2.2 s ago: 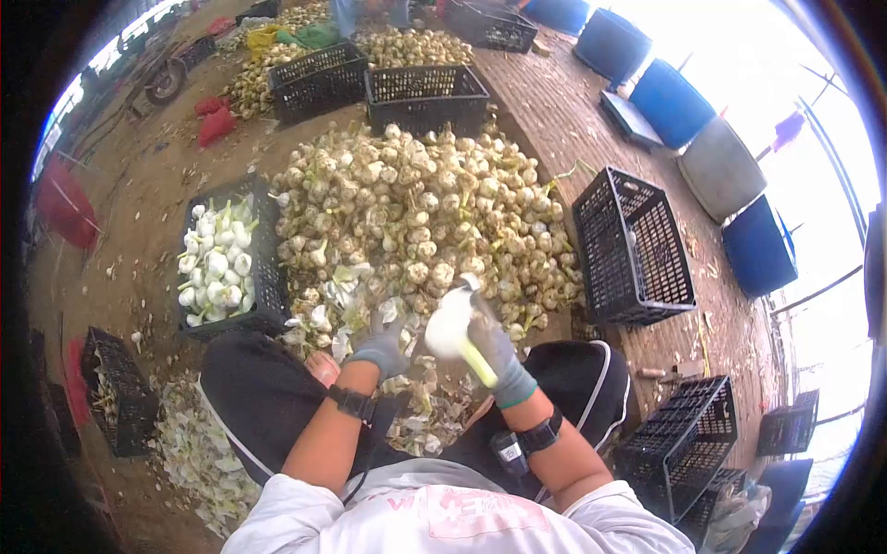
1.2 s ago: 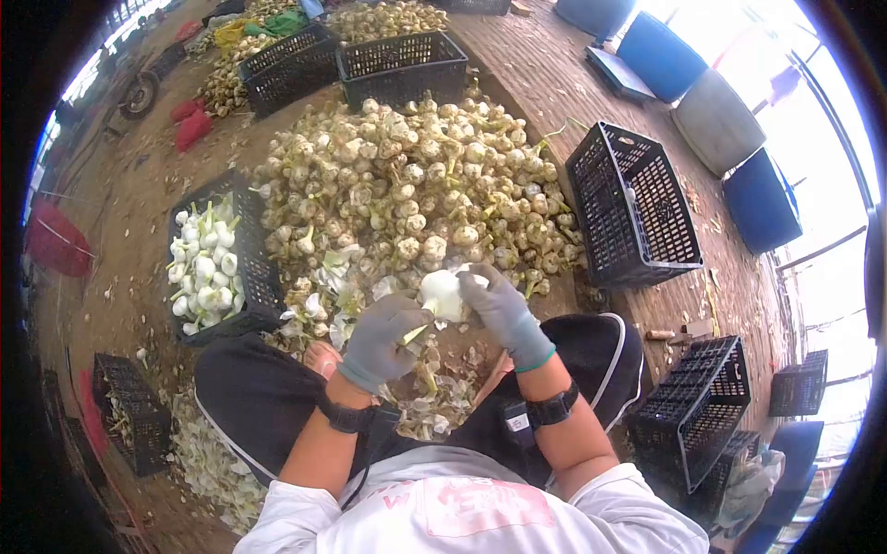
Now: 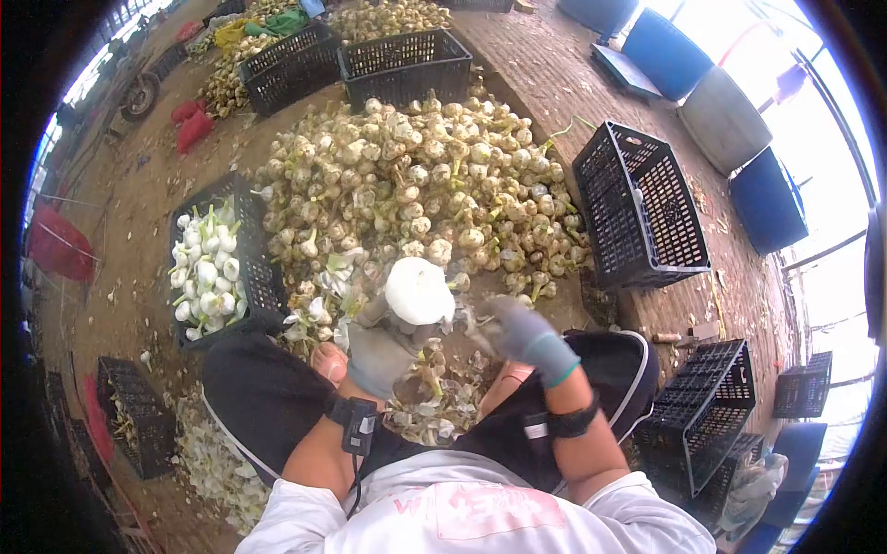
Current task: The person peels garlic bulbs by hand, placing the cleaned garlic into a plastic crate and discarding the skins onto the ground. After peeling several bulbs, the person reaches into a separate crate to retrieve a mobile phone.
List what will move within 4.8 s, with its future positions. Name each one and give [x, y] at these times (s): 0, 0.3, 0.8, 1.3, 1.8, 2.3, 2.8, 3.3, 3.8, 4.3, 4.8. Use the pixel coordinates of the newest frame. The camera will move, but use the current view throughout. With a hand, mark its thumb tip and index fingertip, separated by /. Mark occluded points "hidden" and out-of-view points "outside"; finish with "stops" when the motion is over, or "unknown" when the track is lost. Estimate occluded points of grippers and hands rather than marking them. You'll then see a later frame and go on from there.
garlic bulb with green stem: [417, 291] [430, 291] [483, 299] [652, 201] hidden hidden hidden hidden hidden hidden hidden
garlic bulb with green stem: hidden hidden hidden hidden [464, 241] [448, 313] [441, 329] [450, 345] [458, 354] [429, 296] [408, 294]
left hand: [375, 292]/[401, 275] [388, 294]/[411, 282] [430, 315]/[451, 313] [446, 326]/[445, 311] [429, 311]/[424, 289] [414, 305]/[418, 295] [397, 307]/[401, 288] [416, 333]/[417, 327] [365, 302]/[362, 287] [398, 307]/[392, 294] [367, 300]/[380, 288]
right hand: [478, 327]/[483, 313] [478, 323]/[468, 302] [464, 310]/[478, 267] [570, 212]/[567, 212] [449, 244]/[469, 229] [431, 337]/[449, 288] [421, 347]/[436, 308] [454, 310]/[432, 299] [460, 326]/[433, 302] [481, 295]/[475, 273] [485, 317]/[492, 290]

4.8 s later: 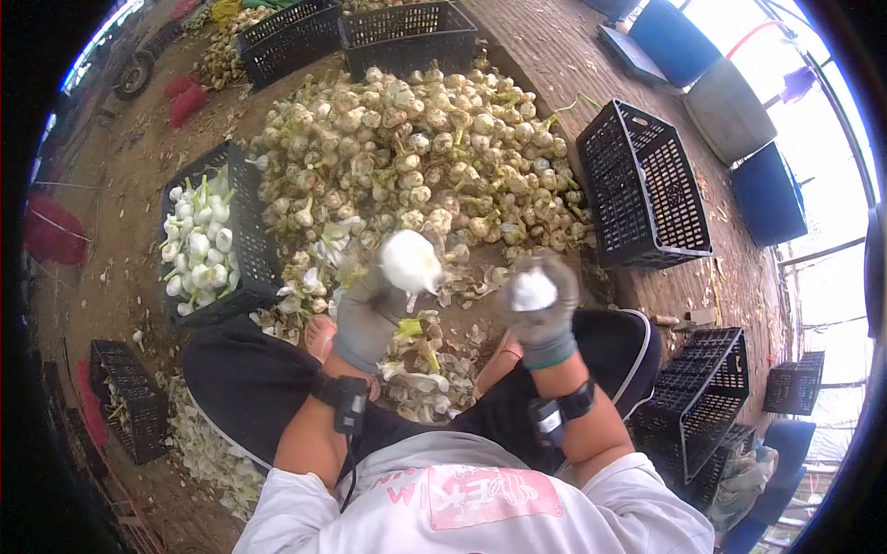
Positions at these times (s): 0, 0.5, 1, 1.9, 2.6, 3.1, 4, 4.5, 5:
garlic bulb with green stem: [410, 262] [444, 286] [618, 228] hidden hidden hidden hidden hidden hidden
garlic bulb with green stem: hidden hidden hidden [437, 219] [459, 299] [470, 299] [465, 293] [443, 276] [422, 275]
left hand: [367, 266]/[380, 254] [399, 283]/[410, 279] [461, 324]/[448, 285] [407, 260]/[383, 239] [422, 273]/[429, 255] [424, 306]/[430, 281] [455, 329]/[464, 301] [393, 274]/[399, 267] [384, 268]/[409, 260]
right hand: [491, 288]/[498, 260] [466, 275]/[464, 265] [627, 210]/[613, 207] [419, 234]/[436, 203] [444, 323]/[461, 290] [493, 280]/[454, 279] [482, 271]/[479, 261] [527, 260]/[497, 248] [505, 298]/[495, 277]

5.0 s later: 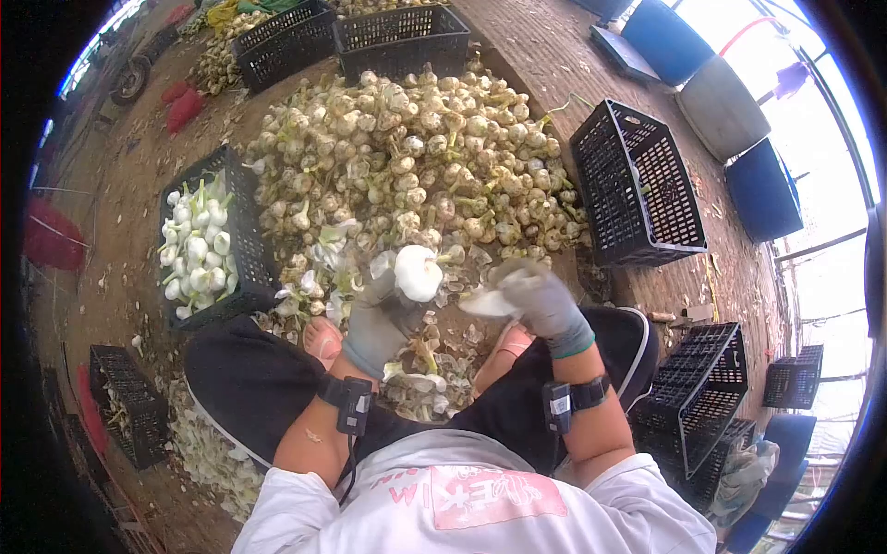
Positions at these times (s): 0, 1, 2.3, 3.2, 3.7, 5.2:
garlic bulb with green stem: hidden hidden [440, 292] [453, 322] [450, 286] [436, 283]
left hand: [380, 267]/[404, 258] [458, 334]/[456, 310] [403, 268]/[409, 251] [389, 304]/[387, 280] [432, 304]/[431, 289] [391, 282]/[416, 286]
right hand: [499, 294]/[489, 273] [516, 242]/[514, 235] [421, 313]/[441, 273] [463, 288]/[430, 280] [450, 302]/[445, 270] [513, 259]/[501, 257]

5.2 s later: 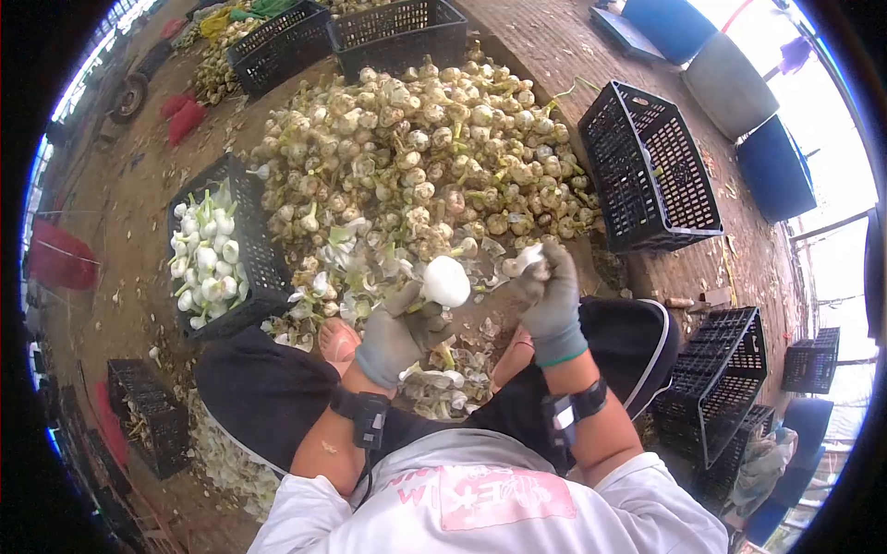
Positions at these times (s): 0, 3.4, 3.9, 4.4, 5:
mobile phone: hidden [695, 384] [693, 387] [719, 381] hidden
right hand: [524, 253]/[512, 251] [686, 383]/[700, 380] [686, 385]/[699, 382] [745, 337]/[741, 333] [574, 197]/[569, 178]

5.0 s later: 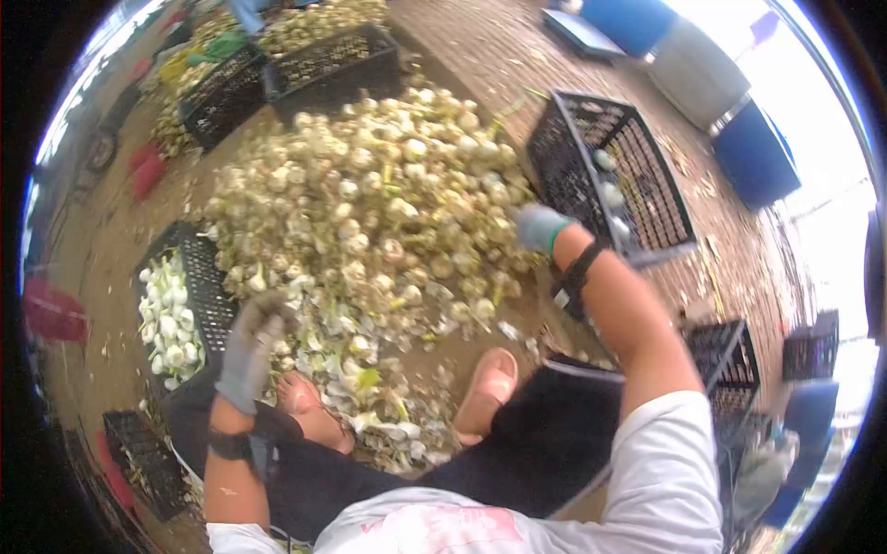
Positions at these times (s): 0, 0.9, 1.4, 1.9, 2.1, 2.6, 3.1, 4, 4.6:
garlic bulb with green stem: hidden [304, 348] [305, 399] [356, 413] [337, 442] [359, 359] [309, 344] [350, 364] [393, 362]
left hand: [275, 316]/[277, 295] [275, 350]/[273, 327] [261, 378]/[258, 332] [311, 411]/[313, 401] [307, 385]/[306, 370] [342, 390]/[319, 347] [284, 362]/[275, 349] [304, 360]/[324, 356] [355, 380]/[363, 367]
right hand: [511, 236]/[506, 213] [285, 371]/[291, 317] [295, 421]/[283, 397] [364, 363]/[342, 355] [310, 415]/[301, 377] [362, 340]/[366, 314] [358, 358]/[369, 342] [370, 346]/[364, 346] [370, 367]/[386, 334]

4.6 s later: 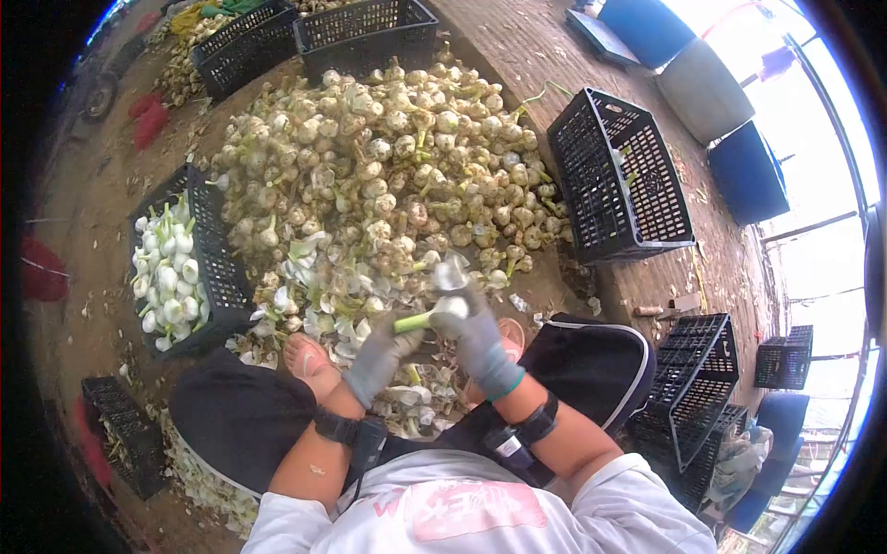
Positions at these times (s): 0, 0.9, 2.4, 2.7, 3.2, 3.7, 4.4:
garlic bulb with green stem: hidden [526, 204] [404, 321] [420, 368] [444, 315] [383, 295] [399, 302]
left hand: [415, 328]/[416, 317] [414, 325]/[413, 301] [356, 328]/[356, 309] [348, 318]/[357, 303] [403, 359]/[399, 313] [340, 307]/[346, 296] [363, 318]/[361, 305]
right hand: [425, 317]/[437, 287] [506, 217]/[520, 206] [419, 322]/[393, 310] [424, 337]/[388, 313] [454, 297]/[441, 288] [421, 337]/[430, 319] [410, 315]/[426, 312]

